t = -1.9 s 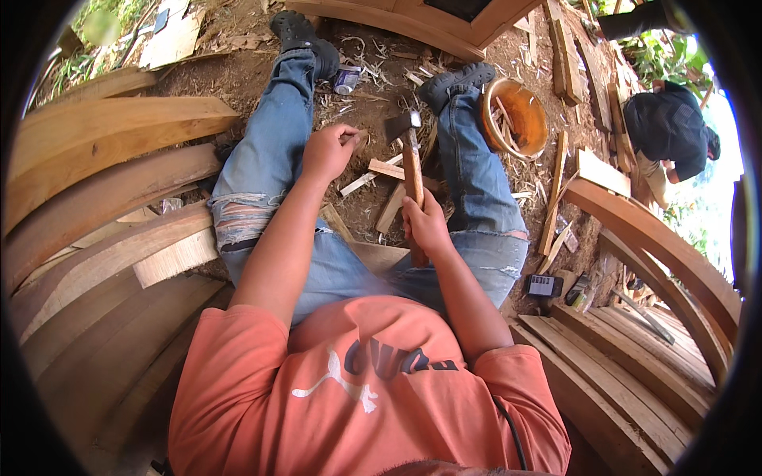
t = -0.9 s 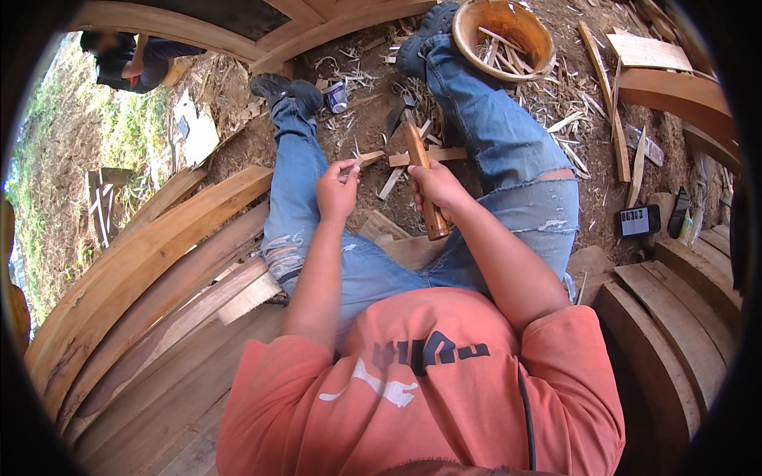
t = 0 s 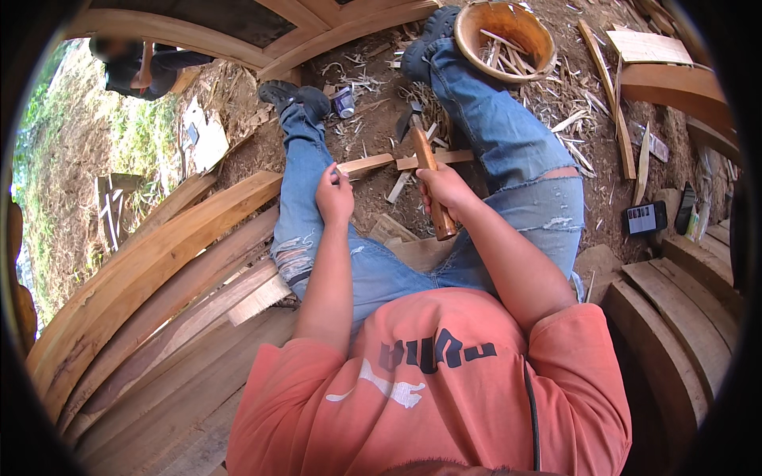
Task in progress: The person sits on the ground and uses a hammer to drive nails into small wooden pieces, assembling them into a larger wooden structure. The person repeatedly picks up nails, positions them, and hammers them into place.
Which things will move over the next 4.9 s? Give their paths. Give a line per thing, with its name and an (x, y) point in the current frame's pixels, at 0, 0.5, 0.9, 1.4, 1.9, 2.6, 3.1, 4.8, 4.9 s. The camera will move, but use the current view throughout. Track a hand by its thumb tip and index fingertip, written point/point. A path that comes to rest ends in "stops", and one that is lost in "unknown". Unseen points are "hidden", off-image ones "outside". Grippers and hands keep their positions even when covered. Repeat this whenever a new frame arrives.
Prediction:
tapered small wooden piece: (364, 164) (351, 161) (318, 137) (339, 142) (368, 164) (363, 165) stops
left hand: (345, 174)/(336, 165) (311, 163)/(307, 162) (280, 163)/(293, 158) (287, 156)/(286, 148) (338, 166)/(331, 147) (337, 167)/(328, 152) stops

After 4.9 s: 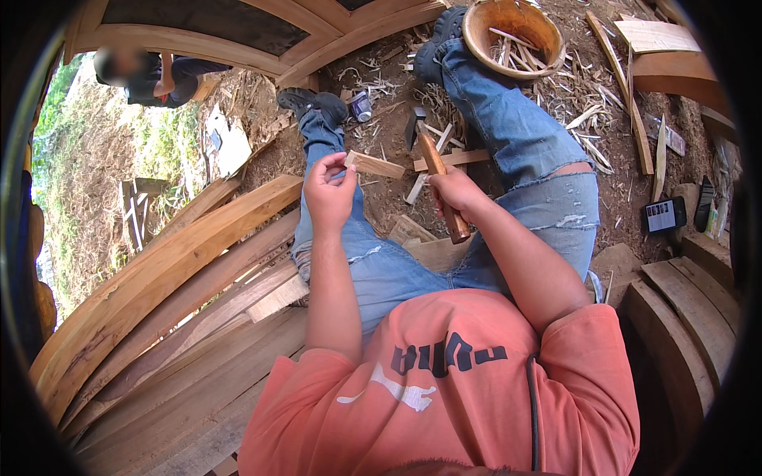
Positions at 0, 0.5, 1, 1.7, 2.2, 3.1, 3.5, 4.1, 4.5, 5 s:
wooden-handled hatchet hammer: (436, 164) (420, 155) (403, 168) (403, 181) (405, 175) (406, 179) (406, 178) (409, 177) (410, 180) (402, 181)
left hand: (352, 167)/(342, 155) (364, 167)/(362, 160) (366, 166)/(364, 163) (371, 173)/(370, 169) (377, 169)/(373, 164) stops
right hand: (427, 180)/(431, 181) (418, 178)/(418, 168) (414, 199)/(415, 176) (417, 210)/(421, 185) (421, 207)/(423, 186) (421, 211)/(427, 194) (422, 211)/(428, 192) (424, 210)/(429, 193) (423, 213)/(428, 196) (420, 215)/(427, 198)

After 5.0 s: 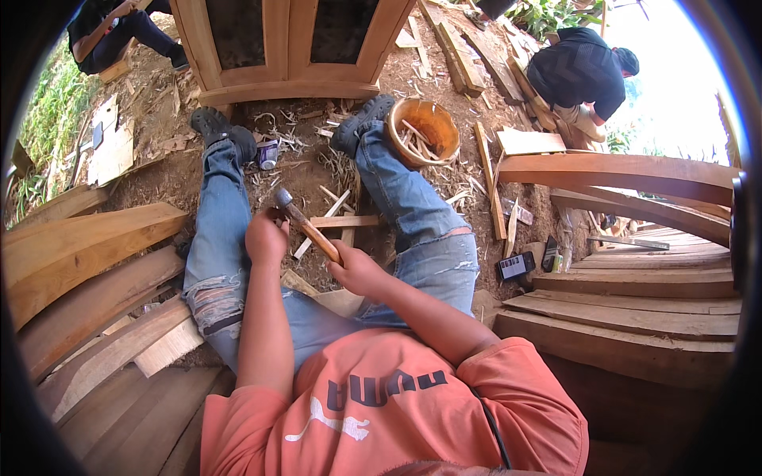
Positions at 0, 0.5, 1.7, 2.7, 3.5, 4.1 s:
wooden-handled hatchet hammer: (311, 231) (313, 230) (316, 228) (314, 231) (305, 253) (310, 241)
left hand: (285, 220)/(280, 216) (289, 216)/(285, 213) (288, 216)/(286, 211) (308, 237)/(310, 235) (295, 237)/(308, 246) (317, 227)/(320, 241)
right hand: (327, 265)/(330, 251) (330, 262)/(332, 245) (329, 258)/(332, 242) (325, 263)/(327, 249) (359, 234)/(363, 224) (366, 233)/(372, 230)

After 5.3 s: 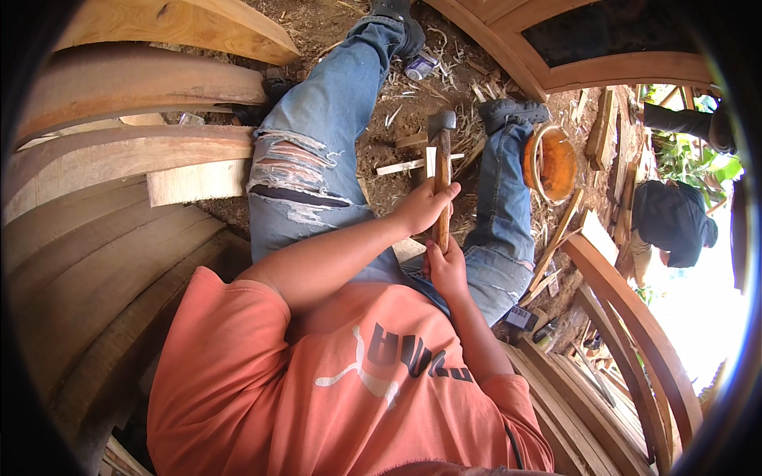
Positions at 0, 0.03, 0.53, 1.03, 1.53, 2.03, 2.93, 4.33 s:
wooden-handled hatchet hammer: (443, 181) (444, 181) (449, 191) (446, 189) (416, 192) stops
tapered small wooden piece: (412, 140) (412, 140) (423, 140) (422, 140) (403, 132) (402, 132) (395, 125) (447, 156)
left hand: (455, 184)/(447, 194) (453, 181)/(446, 191) (423, 148)/(423, 137) (422, 145)/(423, 139) (405, 139)/(406, 130) (404, 141)/(406, 131) (395, 136)/(393, 114) (418, 182)/(415, 193)
right hand: (428, 241)/(426, 243) (430, 241)/(428, 244) (435, 246)/(434, 248) (431, 248)/(431, 251) (405, 247)/(411, 248) (406, 247)/(409, 246) (404, 243)/(408, 246) (520, 278)/(527, 281)

